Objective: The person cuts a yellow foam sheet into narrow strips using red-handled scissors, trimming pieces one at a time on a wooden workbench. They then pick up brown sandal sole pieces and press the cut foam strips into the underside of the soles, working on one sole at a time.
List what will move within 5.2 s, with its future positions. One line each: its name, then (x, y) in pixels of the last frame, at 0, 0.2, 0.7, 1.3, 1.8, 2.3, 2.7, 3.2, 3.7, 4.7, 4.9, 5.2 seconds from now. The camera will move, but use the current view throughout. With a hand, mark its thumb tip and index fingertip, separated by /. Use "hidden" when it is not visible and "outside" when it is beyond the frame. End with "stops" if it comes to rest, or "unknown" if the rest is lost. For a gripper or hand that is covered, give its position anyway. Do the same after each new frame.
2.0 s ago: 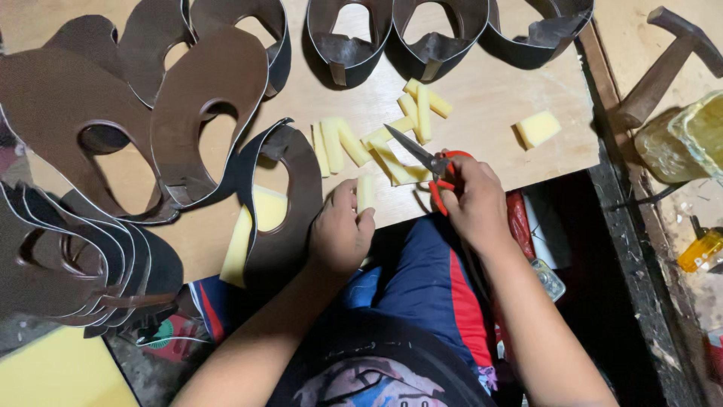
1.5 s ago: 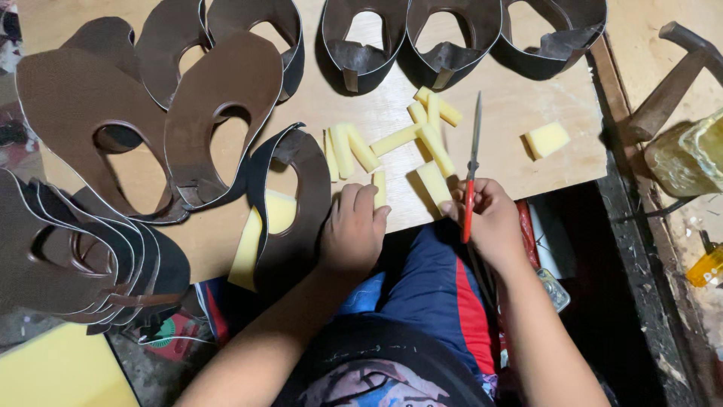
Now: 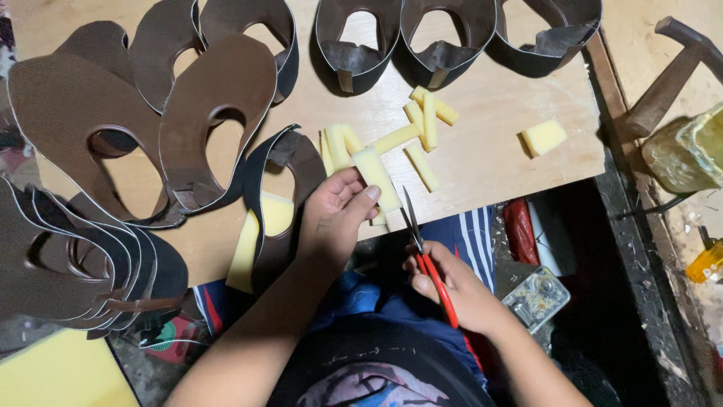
red-handled scissors: (421, 251) (435, 242) (468, 219) (477, 214) (484, 172) (475, 192) (500, 166) (490, 146) stops
wide yellow foam piece: (376, 181) (385, 195) (434, 226) (442, 218) (454, 176) (458, 157) stops
brown and black leather shoe upper: (285, 209) (285, 209) (285, 209) (285, 209) (285, 209) (285, 209) (285, 209) (277, 234) (313, 302) (293, 303) (298, 308) (285, 302)
left hand: (375, 192)/(378, 173) (381, 206)/(382, 195) (378, 186)/(381, 167) (393, 169)/(387, 154) (386, 226)/(368, 211) (372, 216)/(367, 198) (335, 251)/(322, 231) (224, 276)/(227, 255) (228, 262)/(240, 244) (356, 262)/(343, 239) (353, 261)/(347, 244) (336, 253)/(328, 227)
right hand: (413, 279)/(408, 260) (419, 268)/(417, 243) (439, 247)/(446, 226) (449, 236)/(449, 217) (455, 194)/(471, 181) (465, 214)/(482, 200) (495, 190)/(518, 177) (444, 183)/(457, 159) (362, 273)/(354, 225) (365, 272)/(364, 246) (364, 275)/(366, 237) (357, 261)/(361, 217)

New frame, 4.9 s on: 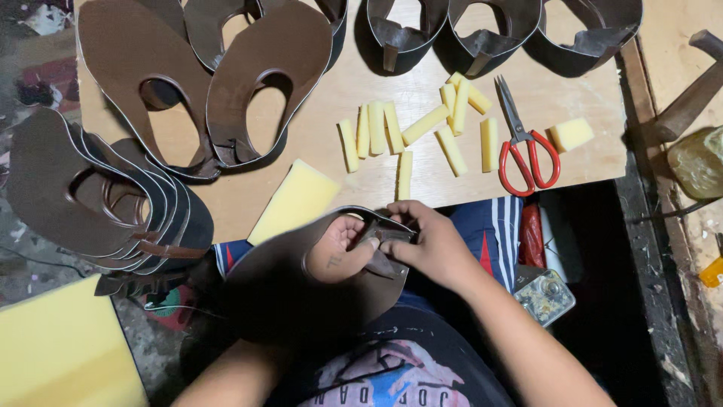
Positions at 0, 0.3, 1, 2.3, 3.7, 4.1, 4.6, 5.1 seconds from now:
narrow yellow foam strip: (404, 176) (404, 176) (406, 196) (383, 194) (382, 203) hidden hidden hidden
brown and black leather shoe upper: (319, 275) (308, 266) (335, 225) (339, 225) (344, 239) (356, 254) (367, 258) (351, 269)
left hand: (375, 237)/(370, 221) (360, 227)/(355, 201) (382, 195)/(380, 178) (384, 184)/(379, 166) (374, 221)/(371, 207) (380, 215)/(381, 198) (384, 223)/(389, 221) (365, 223)/(372, 222)
right hand: (387, 248)/(392, 213) (384, 232)/(389, 192) (415, 206)/(413, 187) (392, 205)/(397, 196) (388, 189)/(398, 183) (389, 213)/(400, 206) (393, 220)/(396, 210) (387, 229)/(393, 225)

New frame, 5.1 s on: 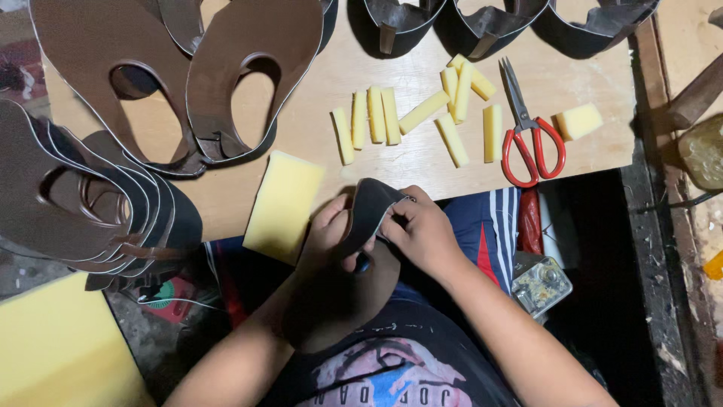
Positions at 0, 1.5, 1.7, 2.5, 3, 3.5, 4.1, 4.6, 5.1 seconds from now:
brown and black leather shoe upper: (348, 263) (334, 258) (332, 256) (343, 238) (351, 248) (347, 249) (366, 260) (359, 276) (319, 273)
left hand: (362, 217)/(369, 215) (383, 209)/(383, 195) (373, 206)/(373, 188) (382, 197)/(385, 189) (377, 217)/(377, 201) (369, 219)/(373, 197) (373, 214)/(375, 191) (383, 223)/(387, 217) (366, 224)/(374, 210)
right hand: (385, 221)/(391, 217) (386, 221)/(391, 214) (388, 226)/(398, 217) (386, 213)/(389, 206) (388, 204)/(398, 207) (389, 209)/(401, 203) (391, 216)/(399, 208) (396, 231)/(399, 230) (395, 239)/(394, 232)

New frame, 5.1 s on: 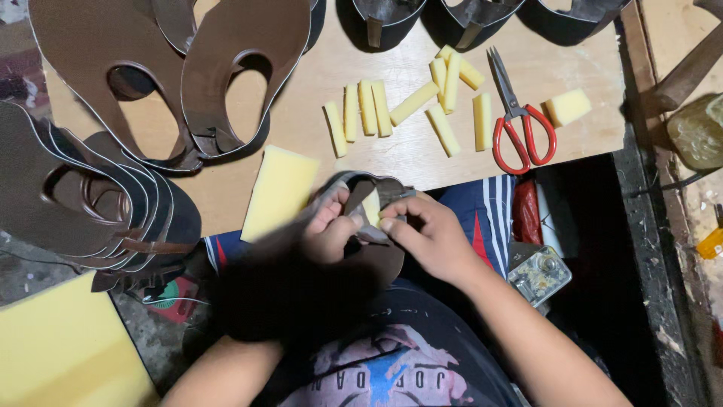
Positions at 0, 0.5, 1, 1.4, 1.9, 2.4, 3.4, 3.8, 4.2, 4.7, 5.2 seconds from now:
narrow yellow foam strip: (371, 206) (375, 205) (388, 243) hidden hidden hidden hidden hidden hidden hidden hidden
brown and black leather shoe upper: (316, 262) (314, 259) (344, 279) (393, 245) (333, 267) (330, 253) (332, 239) (342, 256) (355, 279) (344, 276) (296, 267)
left hand: (360, 213)/(369, 200) (353, 225)/(359, 196) (378, 250)/(383, 242) (381, 230)/(393, 219) (374, 219)/(391, 213) (381, 237)/(400, 212) (379, 228)/(400, 218) (380, 235)/(396, 220) (346, 203)/(352, 200) (358, 205)/(348, 190) (359, 205)/(366, 188)
right hand: (390, 228)/(389, 221) (413, 223)/(406, 210) (390, 218)/(405, 222) (398, 220)/(403, 221) (400, 213)/(396, 227) (390, 233)/(376, 217) (387, 218)/(411, 207) (387, 218)/(401, 182) (388, 232)/(393, 210) (381, 250)/(379, 236) (365, 267)/(371, 228)

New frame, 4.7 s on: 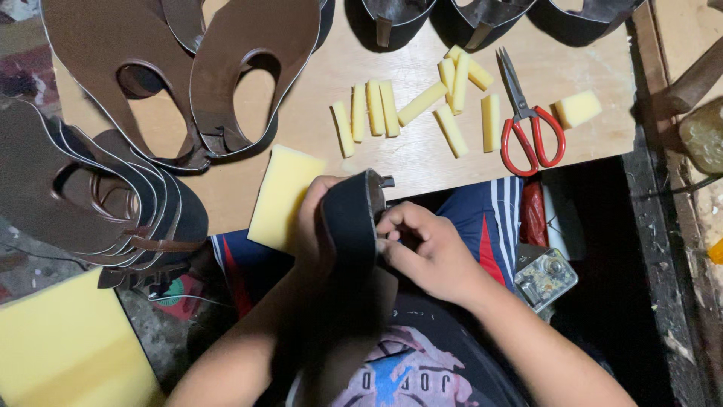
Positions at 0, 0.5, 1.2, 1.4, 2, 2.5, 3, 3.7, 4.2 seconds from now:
brown and black leather shoe upper: (350, 277) (303, 267) (349, 266) (373, 267) (387, 245) (384, 262) (382, 251) (344, 267) (345, 273)
left hand: (365, 205)/(355, 190) (366, 205)/(373, 189) (371, 212)/(369, 197) (369, 196)/(367, 184) (361, 197)/(371, 187) (363, 198)/(372, 198) (352, 194)/(358, 191) (345, 194)/(354, 189) (365, 209)/(373, 203)
right hand: (388, 251)/(386, 237) (372, 268)/(378, 229) (392, 202)/(418, 176) (390, 234)/(389, 216) (383, 239)/(382, 230) (383, 251)/(382, 240) (372, 255)/(370, 244) (374, 220)/(392, 213) (378, 214)/(376, 211)

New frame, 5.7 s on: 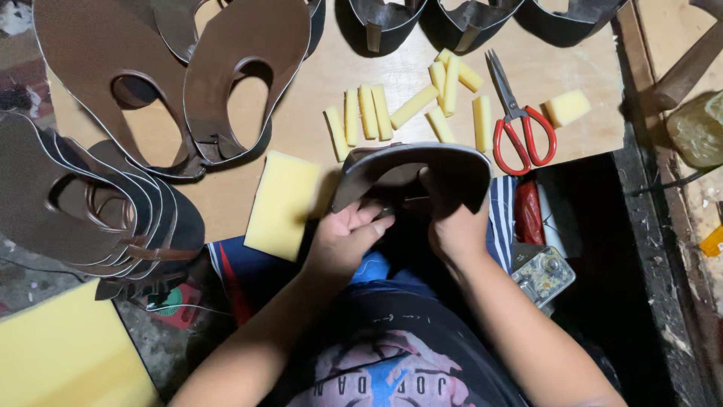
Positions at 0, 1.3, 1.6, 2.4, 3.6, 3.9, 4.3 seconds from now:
red-handled scissors: (515, 113) (515, 113) (515, 113) (515, 113) (479, 169) (441, 259) (434, 253)
brown and black leather shoe upper: (412, 187) (376, 284) (370, 299) (371, 284) (330, 196) (332, 219) (360, 210)
left hand: (385, 222)/(381, 184) (362, 214)/(376, 187) (360, 212)/(362, 213) (362, 211)/(359, 201) (316, 163)/(337, 170) (326, 164)/(347, 169) (334, 168)/(352, 177)
right hand: (429, 179)/(436, 168) (389, 214)/(397, 174) (374, 219)/(390, 221) (380, 222)/(384, 209) (498, 197)/(492, 190) (454, 297)/(440, 267) (444, 284)/(435, 261)

